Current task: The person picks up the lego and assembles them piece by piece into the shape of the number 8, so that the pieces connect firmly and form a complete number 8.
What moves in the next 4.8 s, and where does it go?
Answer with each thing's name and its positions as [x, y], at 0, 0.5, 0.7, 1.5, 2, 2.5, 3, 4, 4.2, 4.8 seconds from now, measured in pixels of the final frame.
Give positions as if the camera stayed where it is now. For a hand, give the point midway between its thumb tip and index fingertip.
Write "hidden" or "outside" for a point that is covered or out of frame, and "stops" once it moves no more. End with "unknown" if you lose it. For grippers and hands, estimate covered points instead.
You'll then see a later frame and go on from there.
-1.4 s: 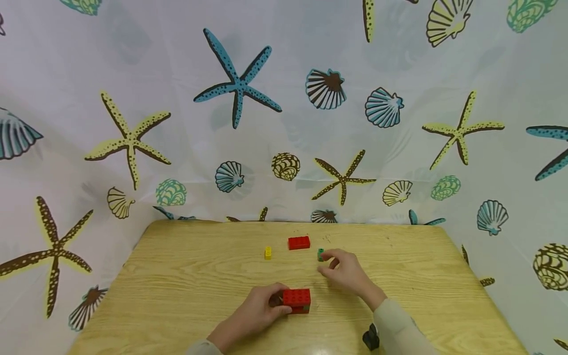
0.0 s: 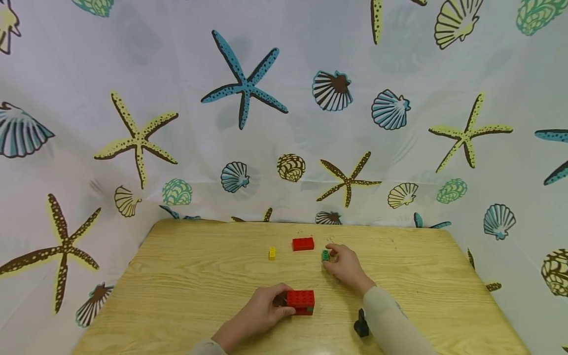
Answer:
small green lego brick: [326, 255] [325, 255] [325, 255] [325, 255] [319, 257] [318, 264] [317, 271] [313, 283] [312, 284] [312, 289]
right hand: [306, 246] [306, 247] [306, 247] [306, 248] [299, 251] [297, 257] [297, 263] [294, 274] [294, 276] [294, 280]

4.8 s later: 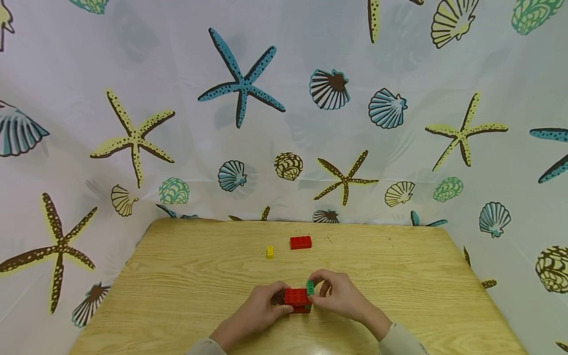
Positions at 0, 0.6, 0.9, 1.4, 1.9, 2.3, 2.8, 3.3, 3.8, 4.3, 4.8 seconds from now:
left hand: [280, 288] [279, 288] [279, 288] [279, 288] [280, 288] [280, 288] [278, 285] [267, 276] [255, 260] [255, 251] [256, 246]

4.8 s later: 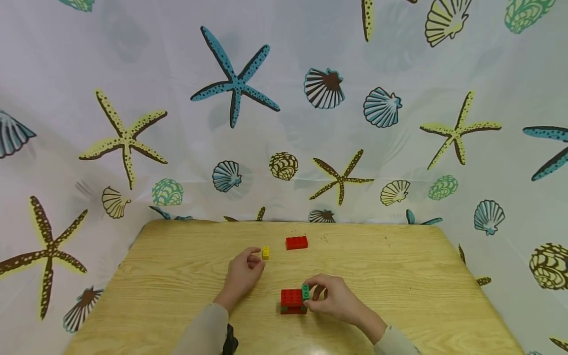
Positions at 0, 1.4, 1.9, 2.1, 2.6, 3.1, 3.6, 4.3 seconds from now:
small yellow lego brick: [265, 252] [266, 253] [264, 253] [264, 255] [267, 260] [271, 264] [273, 272] [277, 278]
left hand: [252, 247] [255, 246] [254, 246] [254, 247] [257, 251] [261, 256] [263, 263] [266, 268]

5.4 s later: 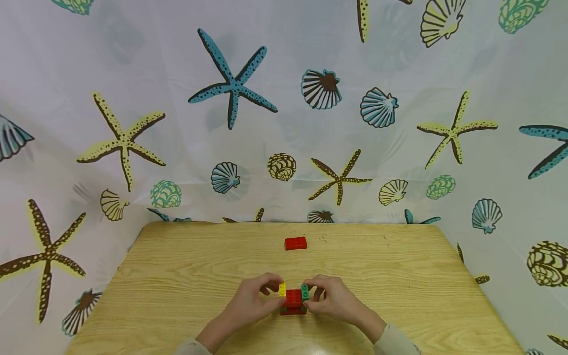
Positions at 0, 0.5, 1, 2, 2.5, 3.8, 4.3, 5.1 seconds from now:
right hand: [285, 282] [285, 282] [285, 282] [285, 282] [285, 282] [293, 273] [293, 256] [290, 244]

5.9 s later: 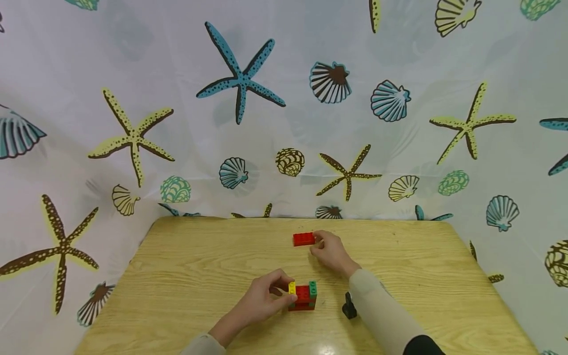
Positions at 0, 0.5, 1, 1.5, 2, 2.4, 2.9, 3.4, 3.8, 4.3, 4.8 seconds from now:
red rectangular lego brick: [304, 239] [305, 238] [305, 239] [305, 239] [304, 240] [304, 244] [307, 246] [307, 253] [306, 257] [306, 263] [304, 269]
right hand: [295, 234] [294, 232] [293, 231] [293, 232] [293, 234] [293, 237] [297, 239] [298, 245] [297, 249] [297, 254] [296, 259]

